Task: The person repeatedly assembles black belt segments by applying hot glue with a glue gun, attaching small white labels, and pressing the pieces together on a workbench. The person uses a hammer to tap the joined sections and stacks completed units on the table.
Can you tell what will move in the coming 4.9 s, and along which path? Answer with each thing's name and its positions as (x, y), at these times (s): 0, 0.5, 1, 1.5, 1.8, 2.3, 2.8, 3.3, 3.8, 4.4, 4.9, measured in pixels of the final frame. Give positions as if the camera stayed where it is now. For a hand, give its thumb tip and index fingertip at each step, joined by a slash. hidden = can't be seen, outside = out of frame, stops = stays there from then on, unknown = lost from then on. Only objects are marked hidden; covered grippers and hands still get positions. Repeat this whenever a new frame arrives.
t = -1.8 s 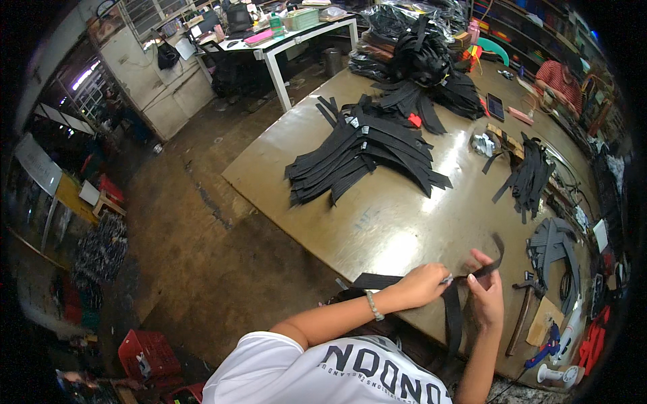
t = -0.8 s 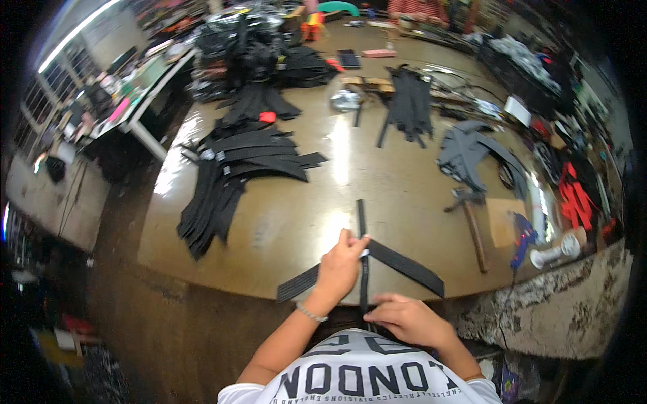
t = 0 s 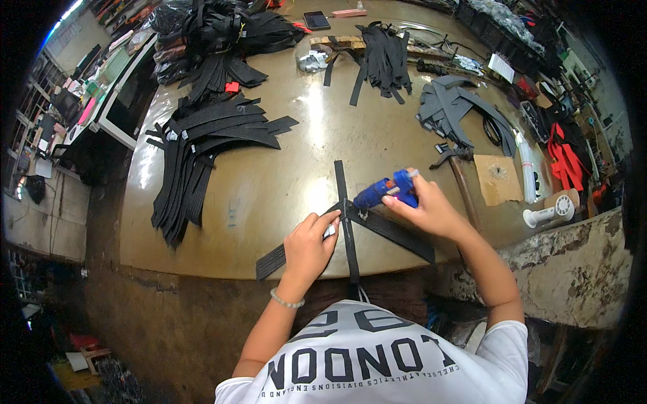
blue hot glue gun: (389, 190) (384, 209) (511, 184) (510, 191) stops
bunch of small white labels: (330, 230) (330, 230) (294, 225) (324, 228) (320, 236) (322, 225) (321, 234) (320, 236) (324, 215) (316, 209) (322, 214)
small white printed label: hidden hidden hidden (332, 219) (346, 213) (358, 220) (357, 224) (357, 226) (352, 211) (349, 208) (348, 206)
left hand: (336, 225)/(337, 215) (334, 227)/(336, 215) (282, 210)/(284, 184) (314, 207)/(319, 184) (320, 210)/(334, 201) (348, 221)/(350, 208) (348, 232)/(346, 229) (349, 232)/(347, 230) (343, 214)/(334, 217) (336, 212)/(322, 210) (341, 217)/(334, 212)
right hand: (389, 203)/(397, 181) (382, 221)/(393, 202) (508, 191)/(511, 203) (341, 229)/(338, 221) (375, 224)/(371, 213) (359, 227)/(361, 217) (363, 232)/(358, 223) (363, 230)/(356, 224) (352, 214)/(362, 218) (349, 210)/(360, 217) (349, 210)/(360, 216)

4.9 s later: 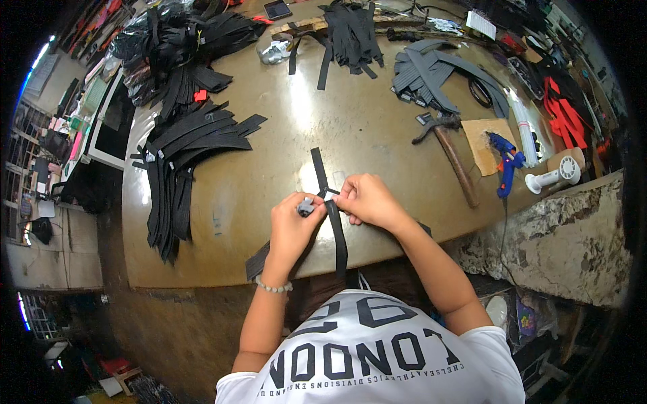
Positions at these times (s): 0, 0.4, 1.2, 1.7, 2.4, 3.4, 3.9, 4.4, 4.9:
black V-shaped belt segment with narrow strap: (327, 194) (327, 191) (325, 201) (321, 212) (324, 213) (169, 123) (161, 132) stops
bunch of small white labels: (304, 208) (311, 203) (322, 216) (286, 226) (319, 232) (130, 162) (202, 174) (293, 191) (321, 270)
small white printed label: (330, 196) (330, 200) (332, 208) (333, 217) (332, 218) (167, 121) hidden hidden hidden
hammer with wooden handle: (452, 156) (452, 156) (452, 156) (402, 180) (430, 160) (434, 162) (431, 159) (433, 154) (433, 154)
narrow black strap: (325, 69) (325, 69) (325, 69) (325, 69) (325, 69) (325, 69) (325, 61) (322, 120) (318, 169)
left hand: (324, 208)/(316, 205) (326, 203)/(314, 206) (325, 215)/(323, 193) (291, 217)/(291, 206) (330, 224)/(318, 215) (150, 150)/(150, 147) (325, 91)/(315, 92) (308, 185)/(303, 185) (332, 262)/(325, 262)
right hand: (333, 200)/(345, 204) (332, 190)/(319, 176) (360, 229)/(350, 207) (405, 197)/(412, 203) (430, 173)/(444, 171) (441, 176)/(456, 173) (437, 178)/(452, 175) (344, 187)/(330, 199) (309, 105)/(318, 106)

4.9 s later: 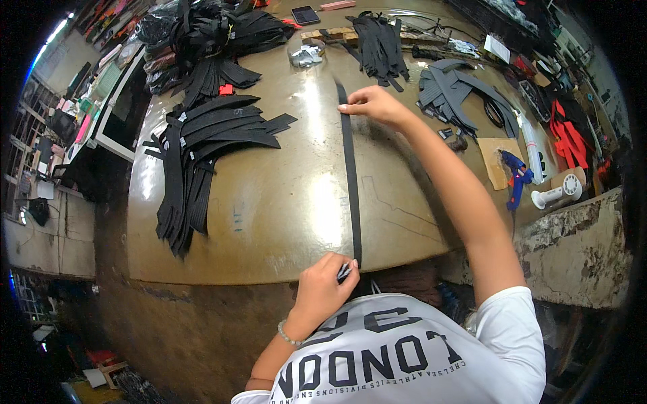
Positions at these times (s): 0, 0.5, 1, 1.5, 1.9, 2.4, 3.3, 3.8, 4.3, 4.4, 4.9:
blue hot glue gun: (517, 173) (517, 173) (490, 147) (388, 182) (400, 164) (518, 173) stops
bunch of small white labels: (344, 272) (348, 271) (348, 279) (348, 280) (347, 280) (342, 284) (344, 280) (347, 278) (348, 279) (348, 278) (338, 217)
grey V-shaped belt segment: hidden hidden hidden hidden hidden hidden (486, 32) (349, 186) stops
left hand: (355, 265)/(348, 265) (362, 264)/(359, 246) (364, 274)/(362, 256) (364, 274)/(362, 257) (363, 275)/(361, 258) (360, 278)/(358, 262) (361, 275)/(358, 258) (365, 276)/(361, 257) (364, 276)/(361, 258) (366, 276)/(360, 260) (341, 213)/(344, 195)
right hand: (339, 111)/(346, 113) (428, 149)/(435, 139) (486, 161)/(498, 149) (387, 196)/(396, 167) (409, 177)/(416, 153) (538, 109)/(542, 100) (496, 34)/(492, 24) (356, 190)/(352, 175) (355, 197)/(354, 182) (356, 198)/(353, 183) (443, 181)/(461, 168)

